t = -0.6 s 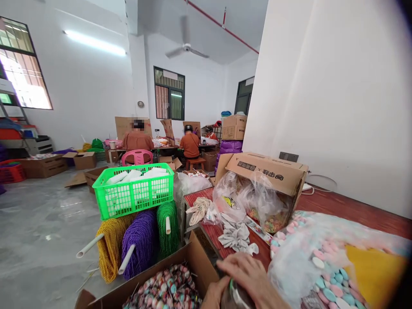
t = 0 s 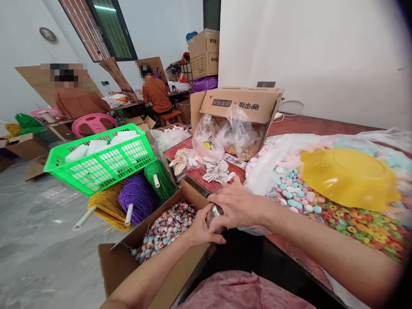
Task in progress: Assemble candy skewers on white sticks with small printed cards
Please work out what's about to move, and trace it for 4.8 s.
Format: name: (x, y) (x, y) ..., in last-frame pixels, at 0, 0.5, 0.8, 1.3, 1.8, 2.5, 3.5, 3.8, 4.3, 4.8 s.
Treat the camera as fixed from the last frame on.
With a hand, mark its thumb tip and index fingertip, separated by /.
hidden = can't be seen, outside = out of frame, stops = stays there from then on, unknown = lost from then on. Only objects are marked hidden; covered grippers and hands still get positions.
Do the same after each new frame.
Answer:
steel thermos flask: (213, 223) (204, 229) (204, 210) (205, 204) (211, 196) (204, 183) stops
steel thermos cup lid: (216, 212) (222, 191) (226, 180) (224, 191) (230, 193) (225, 189) stops
left hand: (228, 242)/(221, 213) (213, 240)/(214, 214) (215, 231)/(212, 205) (214, 221)/(209, 197) (212, 213)/(212, 191) (204, 193)/(207, 181) (205, 188)/(209, 178) stops
right hand: (214, 229)/(213, 209) (219, 206)/(202, 212) (227, 190)/(215, 172) (225, 198)/(223, 177) (231, 200)/(220, 188) (220, 187)/(225, 189) unknown

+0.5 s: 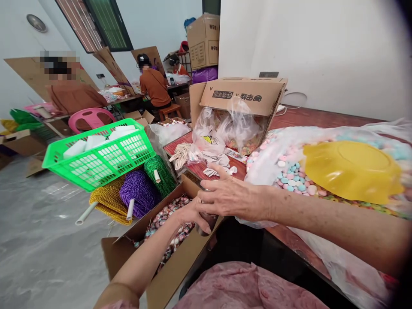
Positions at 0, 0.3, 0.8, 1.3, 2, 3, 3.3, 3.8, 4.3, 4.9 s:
steel thermos flask: (206, 223) (206, 205) (206, 198) (212, 190) (205, 178) (206, 176) (206, 175) (206, 175) stops
steel thermos cup lid: (224, 186) (227, 174) (225, 185) (232, 187) (226, 184) stops
left hand: (215, 234)/(215, 208) (217, 225)/(213, 200) (215, 215)/(210, 191) (214, 207)/(213, 185) (205, 188)/(208, 176) (206, 183)/(210, 172) (207, 182)/(210, 172) (207, 183)/(210, 173) stops
right hand: (221, 201)/(203, 206) (229, 184)/(217, 166) (226, 192)/(224, 172) (233, 195)/(221, 183) (221, 181)/(227, 183) unknown

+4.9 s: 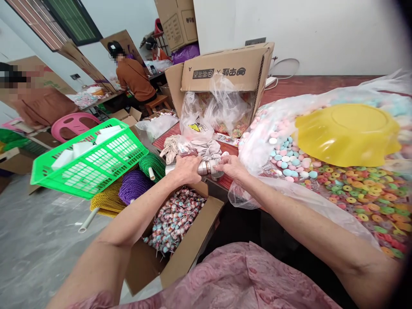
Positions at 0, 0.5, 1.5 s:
steel thermos flask: (197, 169) (199, 172) (190, 149)
left hand: (196, 177)/(200, 164) (200, 185)/(199, 167) (205, 155)/(192, 146)
right hand: (214, 168)/(218, 169) (217, 169)/(214, 160) (213, 179)/(218, 156)

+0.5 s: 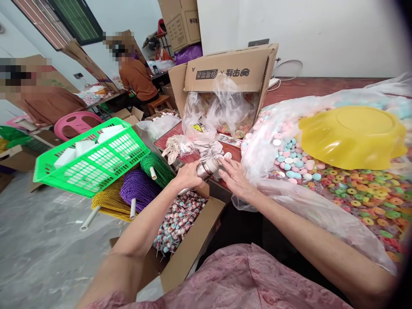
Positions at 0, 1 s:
steel thermos flask: (202, 172) (193, 149)
left hand: (202, 185)/(202, 167) (208, 155)/(194, 146)
right hand: (219, 170)/(217, 160) (215, 179)/(221, 156)

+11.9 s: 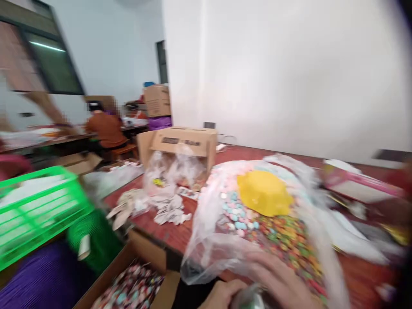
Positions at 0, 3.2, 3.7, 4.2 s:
steel thermos flask: (243, 305) hidden (224, 154) (224, 154)
steel thermos cup lid: (254, 297) hidden (226, 146) (226, 146)
crumpled white cloth: (170, 209) (170, 209) (170, 209) (179, 212)
right hand: (254, 303)/(239, 277) (223, 149)/(224, 147) unknown

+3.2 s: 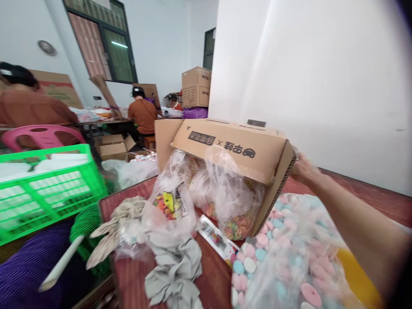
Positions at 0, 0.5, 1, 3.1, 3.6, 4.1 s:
crumpled white cloth: (175, 272) (175, 272) (184, 290) (171, 294) stops

